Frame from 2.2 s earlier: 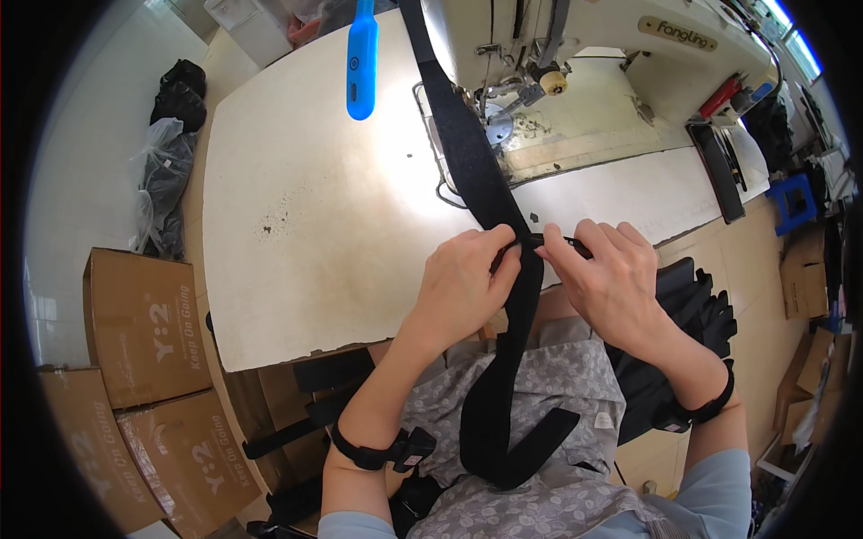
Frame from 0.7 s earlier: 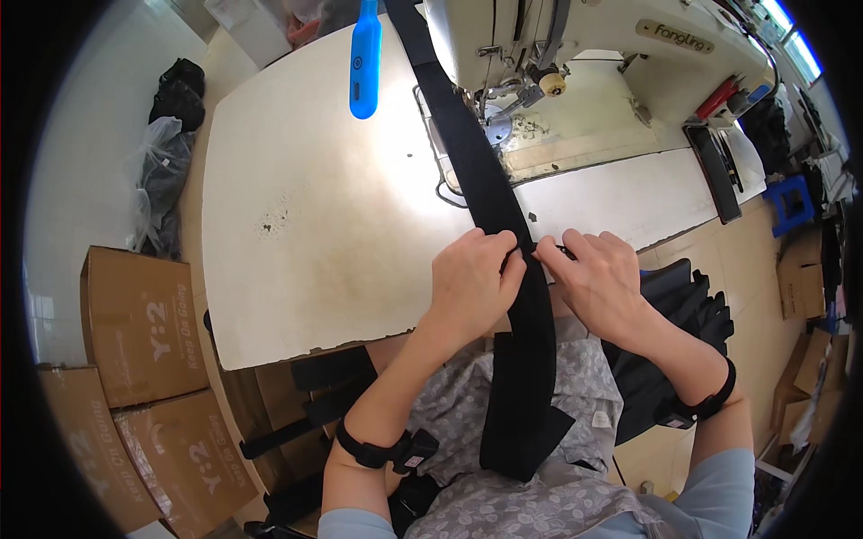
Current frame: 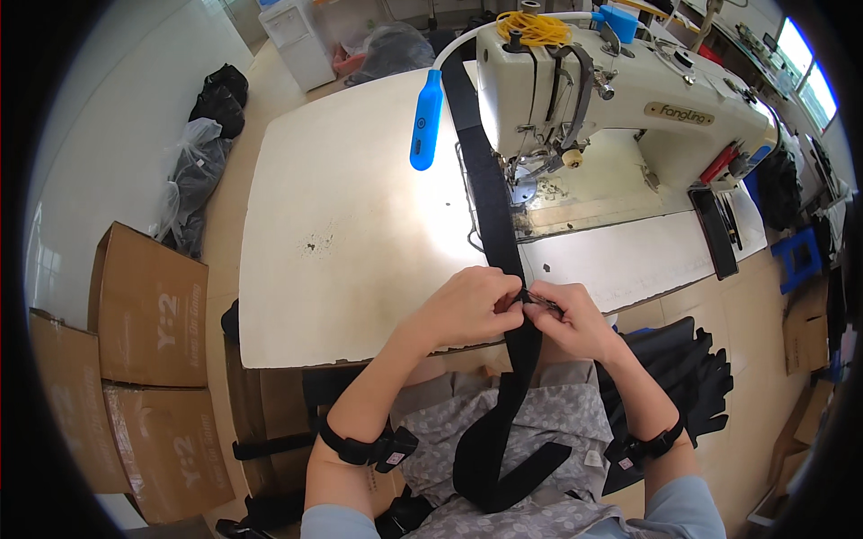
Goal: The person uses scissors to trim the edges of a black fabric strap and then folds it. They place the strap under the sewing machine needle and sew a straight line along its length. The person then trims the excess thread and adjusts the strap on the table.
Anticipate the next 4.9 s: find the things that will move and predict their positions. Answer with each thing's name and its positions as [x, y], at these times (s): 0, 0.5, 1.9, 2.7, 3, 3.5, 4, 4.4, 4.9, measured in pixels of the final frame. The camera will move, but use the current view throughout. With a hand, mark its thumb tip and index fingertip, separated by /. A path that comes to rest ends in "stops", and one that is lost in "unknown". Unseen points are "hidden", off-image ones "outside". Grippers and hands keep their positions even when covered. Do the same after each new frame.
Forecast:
long black fabric strap: [525, 305] [515, 313] [529, 309] [526, 307] [513, 308] [513, 318] [525, 305] stops
black thread snips: [543, 303] [542, 314] [559, 305] [565, 302] [527, 307] [542, 318] [559, 287] [554, 304] [559, 303]
left hand: [512, 312]/[498, 303] [499, 317]/[489, 316] [518, 313]/[501, 314] [513, 311]/[502, 312] [509, 307]/[493, 304] [498, 325]/[483, 321] [512, 303]/[508, 296] [513, 306]/[510, 295] [518, 307]/[511, 298]
right hand: [530, 314]/[537, 309] [531, 328]/[531, 310] [561, 319]/[550, 296] [535, 314]/[551, 294] [521, 315]/[530, 309] [541, 330]/[543, 316] [546, 300]/[554, 282] [556, 321]/[544, 298] [562, 321]/[546, 295]

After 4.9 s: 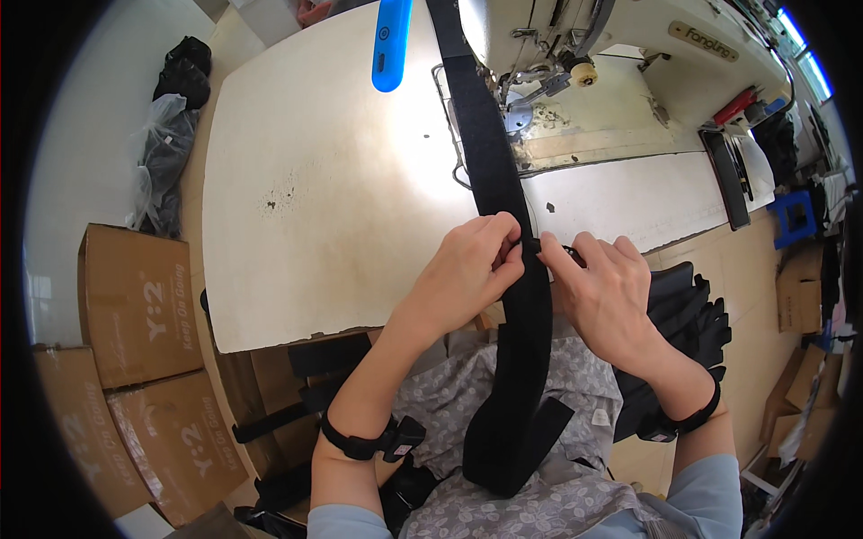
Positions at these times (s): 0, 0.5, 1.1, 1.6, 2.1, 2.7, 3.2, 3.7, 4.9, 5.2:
long black fabric strap: [530, 252] [532, 252] [530, 251] [521, 260] [514, 261] [520, 256] stops
black thread snips: [566, 251] [567, 252] [576, 242] [538, 259] [547, 257] [559, 254] [564, 252] [563, 251] [558, 256] [574, 257]
left hand: [518, 255]/[509, 245] [520, 251]/[513, 247] [516, 249]/[510, 246] [505, 261]/[497, 241] [495, 267]/[478, 268] [505, 259]/[486, 261] [507, 258]/[487, 260] [507, 258]/[488, 263] [506, 257]/[488, 262] [513, 263]/[492, 264]
right hand: [570, 271]/[552, 242] [572, 269]/[553, 241] [549, 254]/[563, 226] [533, 269]/[533, 253] [536, 266]/[539, 248] [562, 267]/[542, 240] [542, 259]/[548, 243] [549, 261]/[545, 242] [558, 270]/[546, 249] [542, 265]/[545, 237]

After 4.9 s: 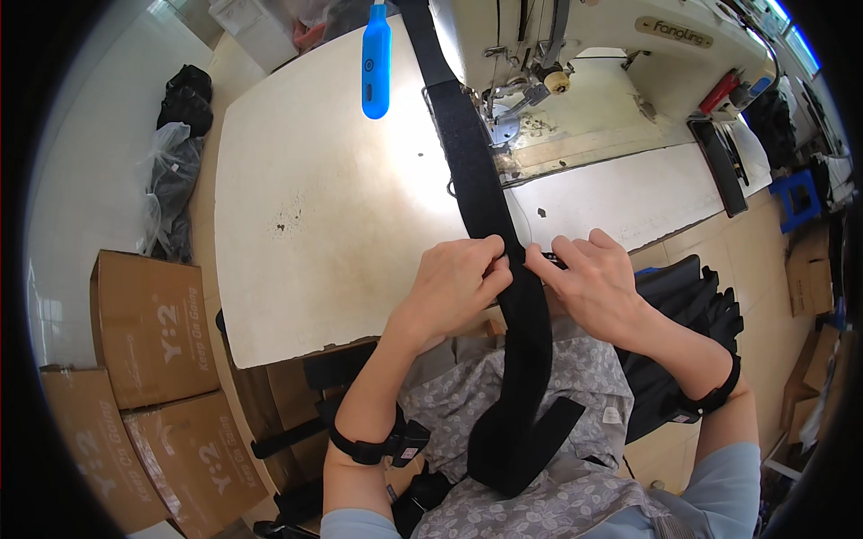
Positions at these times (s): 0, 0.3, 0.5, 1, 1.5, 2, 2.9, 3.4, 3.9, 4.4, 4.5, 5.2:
long black fabric strap: [518, 259] [518, 264] [515, 261] [512, 251] [524, 255] [525, 251] [518, 257] [519, 257] [517, 258] [512, 277] [507, 274] [505, 267]
black thread snips: [553, 259] [566, 258] [544, 257] [551, 244] [549, 250] [556, 236] [545, 247] [543, 245] [539, 239] [541, 268] [537, 262] [530, 253]
left hand: [503, 263]/[486, 269] [509, 268]/[490, 270] [505, 268]/[500, 254] [495, 252]/[498, 247] [504, 252]/[507, 247] [509, 255]/[510, 251] [500, 260]/[505, 251] [507, 281]/[507, 251] [502, 288]/[506, 250] [489, 292]/[488, 268] [487, 289]/[486, 272] [484, 285]/[489, 270]
right hand: [554, 272]/[540, 252] [536, 268]/[537, 241] [531, 267]/[527, 239] [532, 258]/[543, 226] [539, 255]/[537, 234] [535, 243]/[542, 240] [528, 259]/[530, 246] [528, 253]/[532, 245] [523, 247]/[529, 246] [528, 280]/[529, 266] [522, 276]/[523, 262] [517, 267]/[519, 250]

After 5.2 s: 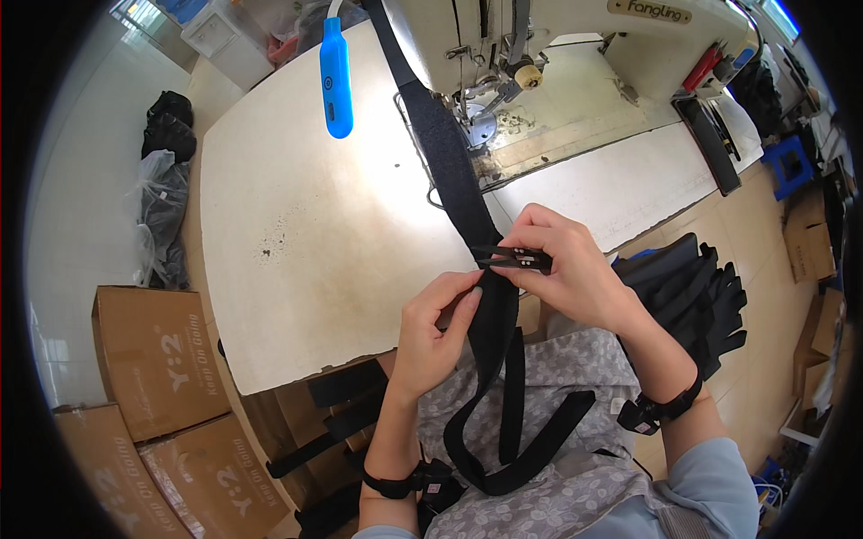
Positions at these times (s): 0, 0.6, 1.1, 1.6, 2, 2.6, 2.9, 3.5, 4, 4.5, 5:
long black fabric strap: [494, 274] [491, 276] [488, 281] [503, 275] [504, 282] [503, 278] [498, 266] stops
black thread snips: [518, 257] [518, 260] [523, 299] [519, 266] [512, 272] [525, 279] [550, 203] [636, 110] stops
left hand: [474, 294]/[478, 278] [472, 293]/[478, 278] [473, 289]/[480, 273] [481, 286]/[485, 266] [484, 288]/[486, 271] [480, 283]/[484, 266] [475, 282]/[477, 269] [470, 278]/[472, 256] [470, 282]/[470, 268] [472, 282]/[473, 265] [473, 281]/[477, 261]
right hand: [506, 273]/[506, 255] [507, 281]/[508, 256] [506, 314]/[503, 294] [518, 273]/[510, 253] [520, 278]/[512, 255] [522, 290]/[519, 263] [545, 213]/[544, 180] [626, 123]/[627, 97] [494, 257]/[497, 245] [499, 254]/[499, 246] [503, 255]/[504, 246]

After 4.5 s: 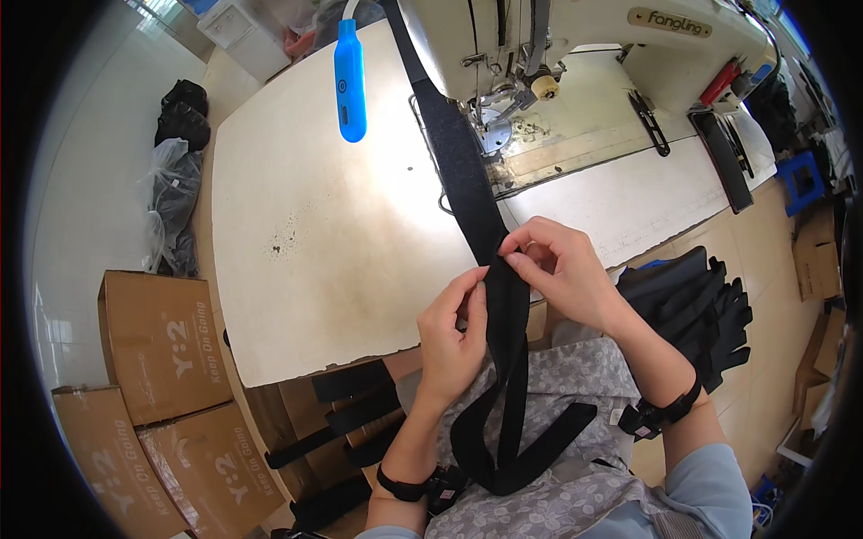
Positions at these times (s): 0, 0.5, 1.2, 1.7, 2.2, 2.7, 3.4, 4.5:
long black fabric strap: [503, 269] [503, 269] [510, 274] [516, 283] [511, 283] [509, 288] [512, 284] [515, 283]
left hand: [480, 289]/[482, 272] [481, 288]/[486, 268] [499, 288]/[505, 267] [505, 309]/[499, 301] [493, 316]/[491, 294] [491, 313]/[488, 295] [492, 315]/[489, 284] [494, 315]/[491, 286]
right hand: [508, 262]/[509, 255] [512, 264]/[514, 254] [520, 277]/[526, 264] [528, 299]/[530, 285] [522, 290]/[528, 277] [519, 289]/[526, 283] [515, 282]/[529, 274] [529, 266]/[526, 255]

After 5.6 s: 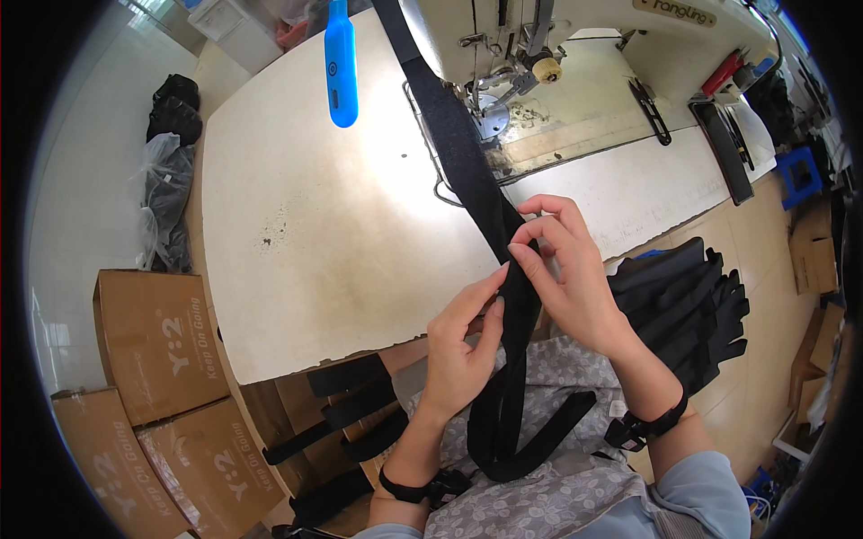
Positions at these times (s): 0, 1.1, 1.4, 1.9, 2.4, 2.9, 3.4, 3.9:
long black fabric strap: [519, 274] [527, 295] [517, 297] [512, 266] [514, 276] [500, 268] [497, 265] [504, 270]
left hand: [498, 304]/[503, 266] [510, 327]/[506, 305] [495, 316]/[492, 303] [496, 283]/[481, 263] [505, 303]/[499, 306] [482, 289]/[481, 293] [484, 289]/[486, 277] [488, 291]/[485, 284]
right hand: [520, 251]/[523, 243] [525, 293]/[535, 283] [532, 306]/[536, 294] [522, 281]/[524, 260] [526, 278]/[528, 265] [521, 286]/[518, 265] [524, 286]/[514, 266] [523, 295]/[527, 276]

